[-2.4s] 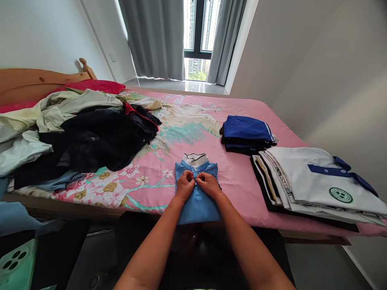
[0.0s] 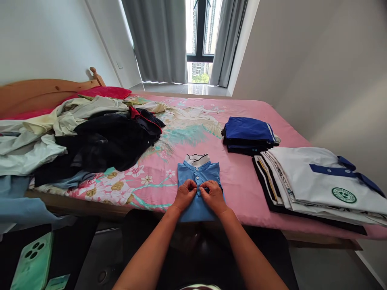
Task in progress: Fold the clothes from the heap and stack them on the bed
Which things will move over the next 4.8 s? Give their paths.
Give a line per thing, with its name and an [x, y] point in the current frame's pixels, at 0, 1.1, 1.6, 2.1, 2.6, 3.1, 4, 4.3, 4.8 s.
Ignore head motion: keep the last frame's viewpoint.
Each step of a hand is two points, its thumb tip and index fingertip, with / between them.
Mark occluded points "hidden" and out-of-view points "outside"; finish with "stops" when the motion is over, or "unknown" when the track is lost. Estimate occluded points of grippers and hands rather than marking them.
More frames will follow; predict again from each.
left hand: [196, 189]/[196, 188] [197, 189]/[195, 187] [196, 188]/[194, 186] [198, 186]/[196, 185] [178, 217]/[175, 211] [181, 215]/[180, 217] [182, 215]/[177, 213] [183, 216]/[178, 214] [185, 214]/[182, 219]
right hand: [201, 188]/[200, 189] [200, 189]/[200, 190] [201, 189]/[201, 190] [202, 186]/[199, 187] [231, 210]/[231, 214] [225, 215]/[224, 212] [220, 218]/[220, 217] [220, 215]/[217, 217] [219, 212]/[218, 217]

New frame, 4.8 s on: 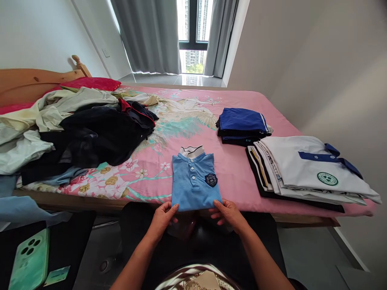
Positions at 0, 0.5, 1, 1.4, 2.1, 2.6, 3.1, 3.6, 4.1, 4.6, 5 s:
light blue polo shirt with white collar: [195, 182] [194, 183] [194, 184] [194, 182] [194, 182] [194, 183] [194, 183] [193, 183] [193, 185] [193, 168] [192, 172]
left hand: [180, 204]/[177, 209] [178, 203]/[173, 212] [180, 173]/[176, 179] [178, 170]/[173, 175] [176, 159]/[172, 165] [174, 157]/[172, 164] [175, 156]/[172, 165] [173, 160]/[171, 161] [182, 146]/[180, 146] [184, 147]/[182, 152] [180, 152]/[182, 150]
right hand: [213, 200]/[212, 205] [217, 197]/[220, 206] [211, 179]/[213, 184] [210, 173]/[208, 174] [209, 157]/[209, 160] [213, 155]/[213, 161] [211, 154]/[210, 161] [209, 157]/[212, 154] [195, 145]/[195, 144] [201, 145]/[202, 151] [204, 153]/[202, 147]

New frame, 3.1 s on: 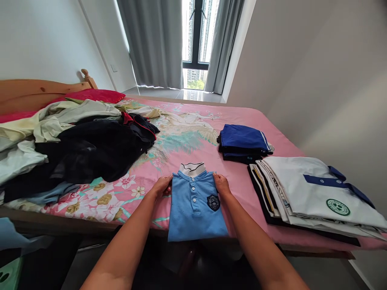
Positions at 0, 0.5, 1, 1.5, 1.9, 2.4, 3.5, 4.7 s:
light blue polo shirt with white collar: [195, 205] [195, 204] [195, 206] [195, 188] [194, 192] [195, 189] [195, 191] [194, 202]
left hand: [176, 173]/[173, 183] [174, 177]/[172, 178] [184, 163]/[182, 162] [186, 163]/[184, 168] [182, 169]/[184, 166] [180, 167]/[177, 162] [183, 168]/[184, 167] [178, 171]/[176, 171]
right hand: [214, 172]/[213, 180] [212, 175]/[214, 172] [198, 163]/[197, 161] [204, 163]/[205, 169] [206, 170]/[205, 164] [209, 166]/[208, 169] [207, 169]/[203, 167] [191, 168]/[189, 167]

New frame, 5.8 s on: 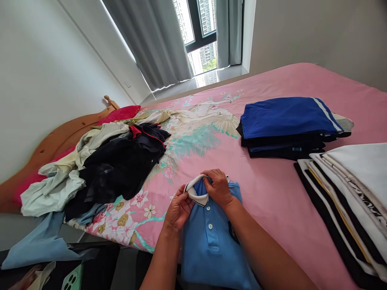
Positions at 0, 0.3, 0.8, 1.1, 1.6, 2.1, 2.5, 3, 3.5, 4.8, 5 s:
left hand: [188, 192]/[185, 186] [190, 189]/[191, 188] [192, 188]/[187, 182] [184, 185]/[185, 182] [203, 184]/[208, 178] [204, 185]/[208, 182] [198, 182]/[201, 179] [197, 181]/[198, 179] [198, 181]/[199, 179] [203, 176]/[204, 178] [203, 174]/[204, 173]
right hand: [204, 178]/[201, 175] [205, 180]/[202, 179] [204, 179]/[200, 177] [216, 168]/[213, 165] [225, 178]/[217, 177] [218, 172]/[221, 171] [223, 176]/[222, 172] [216, 172]/[221, 173] [219, 180]/[216, 172] [221, 176]/[214, 173] [215, 178]/[212, 175]

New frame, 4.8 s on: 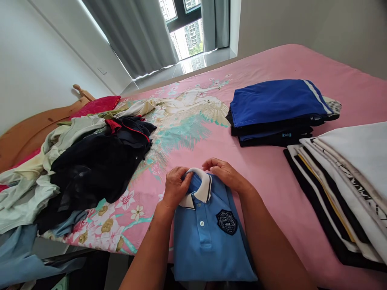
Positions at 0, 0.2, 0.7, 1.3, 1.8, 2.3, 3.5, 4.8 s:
light blue polo shirt with white collar: [206, 226] [206, 226] [207, 228] [203, 228] [202, 229] [202, 226] [200, 234] [203, 247]
left hand: [191, 172]/[193, 173] [191, 170]/[192, 168] [202, 187]/[200, 187] [173, 193]/[177, 190] [166, 191]/[169, 189] [169, 192]/[168, 197] [174, 232]/[173, 238] outside
right hand: [211, 170]/[203, 168] [205, 173]/[202, 170] [209, 176]/[198, 177] [212, 181]/[203, 177] [213, 178]/[212, 172] [220, 189]/[228, 194] [239, 217]/[245, 224] [249, 285]/[254, 282]

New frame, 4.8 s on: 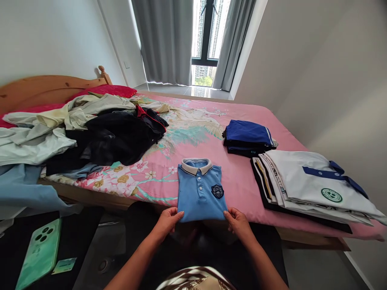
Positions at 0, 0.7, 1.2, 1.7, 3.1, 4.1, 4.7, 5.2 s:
left hand: [186, 209]/[180, 215] [186, 212]/[185, 216] [179, 183]/[182, 189] [182, 177]/[178, 181] [182, 177]/[179, 181] [182, 182]/[178, 186] [183, 185]/[178, 193] [184, 208]/[180, 213]
right hand: [223, 209]/[224, 214] [222, 212]/[221, 213] [223, 184]/[222, 194] [221, 177]/[222, 182] [220, 175]/[222, 181] [221, 182]/[222, 190] [220, 190]/[223, 199] [222, 209]/[224, 215]

